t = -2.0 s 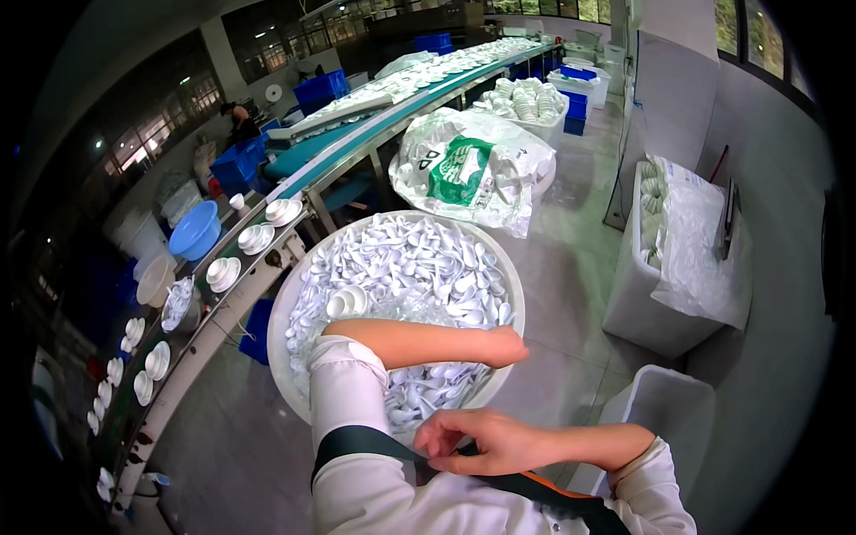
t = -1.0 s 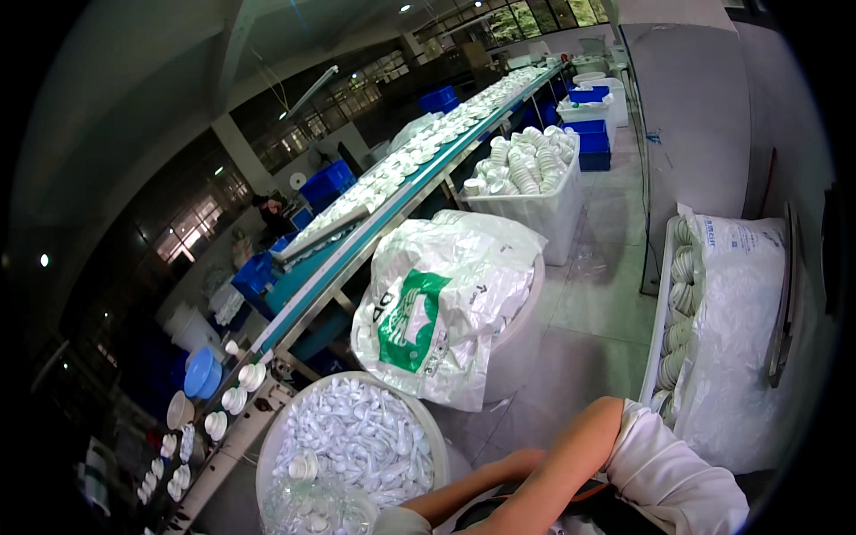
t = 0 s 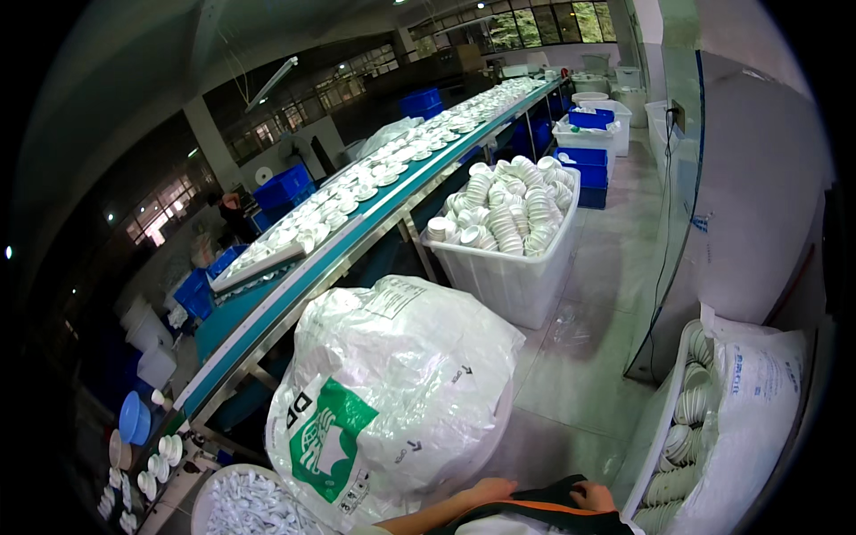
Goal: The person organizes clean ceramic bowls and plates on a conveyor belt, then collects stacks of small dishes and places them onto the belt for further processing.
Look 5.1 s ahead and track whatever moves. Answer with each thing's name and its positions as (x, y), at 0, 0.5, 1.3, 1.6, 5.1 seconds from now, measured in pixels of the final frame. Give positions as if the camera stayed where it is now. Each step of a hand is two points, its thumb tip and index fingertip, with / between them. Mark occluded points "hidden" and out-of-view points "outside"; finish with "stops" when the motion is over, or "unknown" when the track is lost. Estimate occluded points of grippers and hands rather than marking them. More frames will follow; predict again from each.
left hand: (510, 500)/(511, 491) (558, 394)/(552, 389) (590, 256)/(586, 255) (607, 211)/(611, 217) unknown
right hand: (571, 495)/(576, 489) (591, 379)/(591, 375) (619, 307)/(627, 315) (617, 267)/(619, 274) unknown

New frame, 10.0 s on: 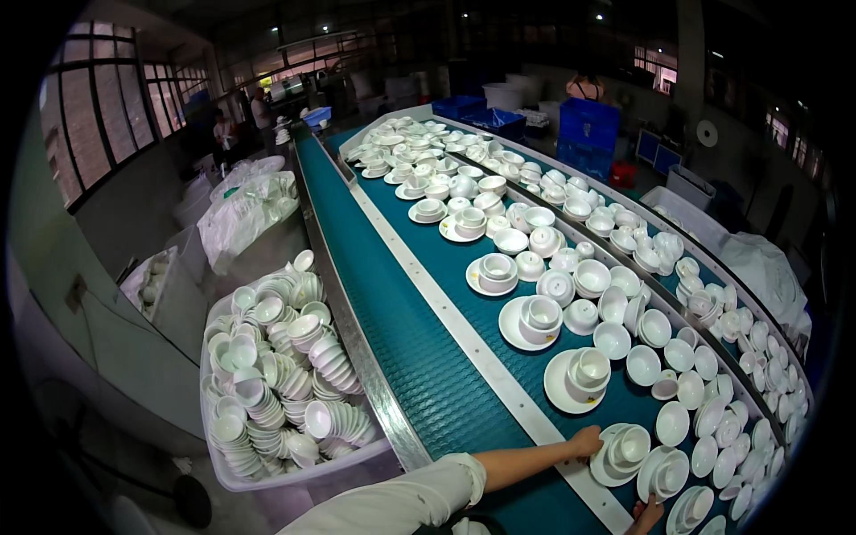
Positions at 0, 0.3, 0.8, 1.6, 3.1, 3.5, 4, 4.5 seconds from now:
white plate set with nested bowls and cup: (621, 453) (619, 448) (625, 452) (586, 482) (599, 489) (609, 483) stops
white plate set with nested bowls and cup: (662, 475) (660, 473) (659, 474) (607, 526) (642, 518) (648, 508) stops
left hand: (601, 442)/(596, 440) (597, 439)/(590, 442) (590, 443)/(588, 442) (548, 460)/(550, 460) (580, 472)/(577, 462) (507, 328)/(508, 338) (497, 315)/(497, 320) (523, 407)/(518, 410)
right hand: (655, 492)/(649, 498) (649, 493)/(646, 496) (646, 497)/(644, 499) outside outside (568, 436)/(577, 434) (567, 383)/(573, 388) (527, 519)/(530, 510)

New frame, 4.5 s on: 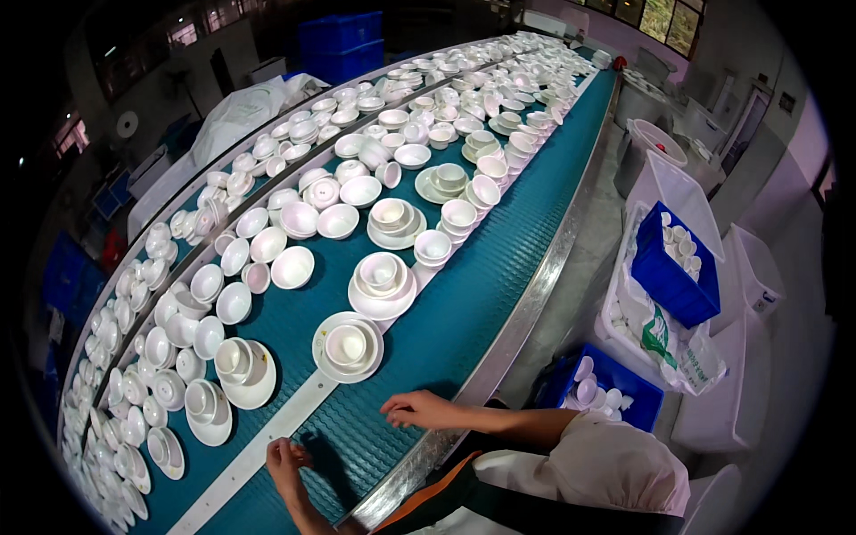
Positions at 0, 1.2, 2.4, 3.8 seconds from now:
left hand: (275, 439)/(281, 441) (347, 331)/(344, 335) (598, 163)/(595, 160) (553, 112)/(550, 115)
right hand: (389, 416)/(381, 413) (534, 274)/(523, 277) (586, 176)/(579, 174) (569, 103)/(563, 104)

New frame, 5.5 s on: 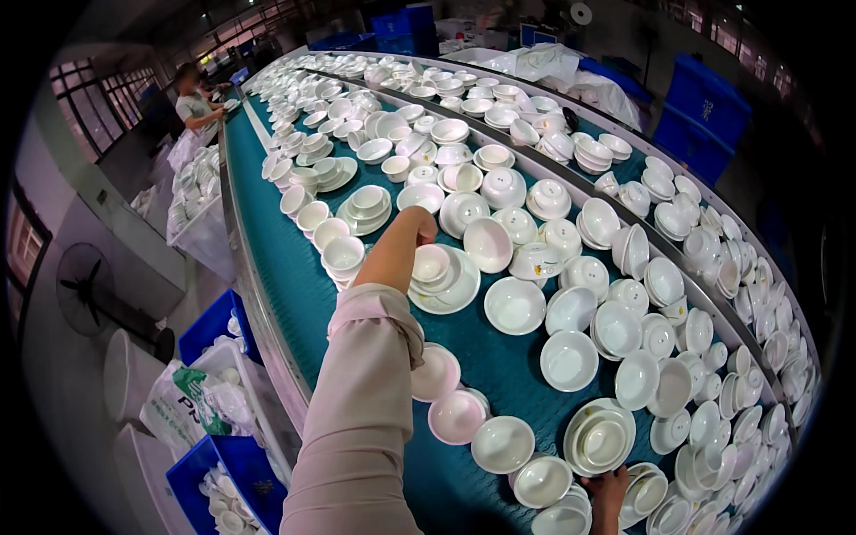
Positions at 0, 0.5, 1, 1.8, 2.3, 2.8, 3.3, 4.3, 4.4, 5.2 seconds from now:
white plate set with nested bowls: (441, 277) (457, 306) (539, 295) outside (473, 534) (481, 523) stops
white plate set with nested bowls and cup: (599, 437) (601, 438) (635, 438) outside outside stops
white plate set with nested bowls and cup: (643, 494) (643, 494) (643, 494) (643, 494) (643, 494) (627, 517) outside outside stops
white plate set with nested bowls and cup: (672, 518) (672, 518) (672, 518) (672, 518) (672, 518) (672, 518) (672, 518) (659, 524) (658, 524) outside
left hand: (431, 240)/(431, 236) (454, 282)/(456, 284) (511, 244)/(520, 245) (473, 518)/(478, 523) (461, 488)/(447, 483) (478, 471)/(475, 463) (525, 523)/(535, 516) (541, 522)/(549, 513) (540, 522)/(548, 513) (607, 520)/(616, 506)
right hand: (603, 468)/(607, 461) (603, 464)/(612, 454) (638, 461)/(648, 445) outside outside (621, 519)/(618, 521) outside (647, 534)/(647, 528) (648, 534)/(648, 529) unknown

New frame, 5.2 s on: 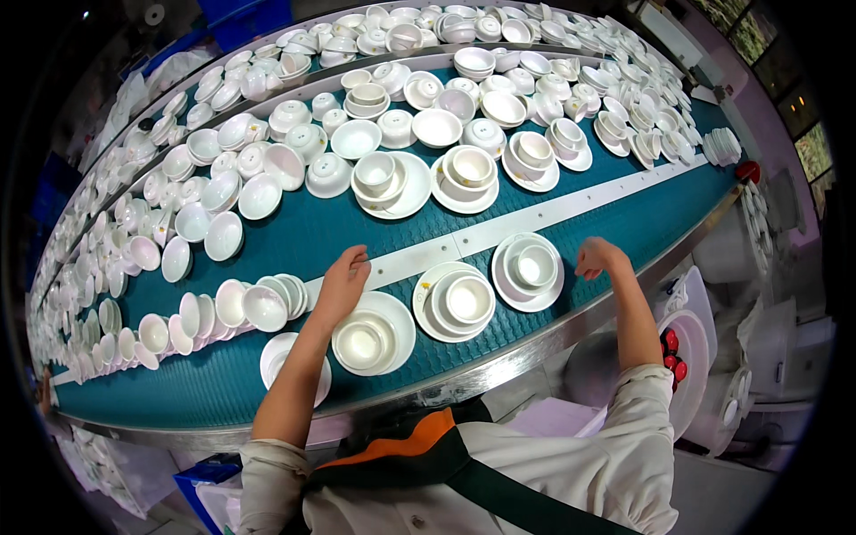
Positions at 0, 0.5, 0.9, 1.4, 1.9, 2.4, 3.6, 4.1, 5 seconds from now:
white plate set with off-center bowls and cup: (391, 183) (389, 182) (399, 182) (415, 201) (281, 366) (209, 401) (174, 427) hidden hidden
white plate set with nested bowls and cup: (465, 178) (464, 175) (502, 175) (585, 243) (581, 254) (581, 254) hidden hidden hidden
left hand: (364, 265)/(363, 251) (375, 205)/(371, 210) (380, 214)/(382, 210) (381, 232)/(385, 222) (253, 396)/(251, 383) (209, 418)/(207, 408) (162, 437)/(162, 433) (124, 445)/(125, 442) (73, 381)/(76, 380)
right hand: (577, 271)/(582, 271) (483, 191)/(486, 195) (523, 193)/(521, 196) (604, 254)/(601, 254) (549, 216)/(546, 206) (507, 223)/(504, 214) (119, 339)/(100, 325) (120, 431)/(116, 418) (85, 392)/(86, 382)

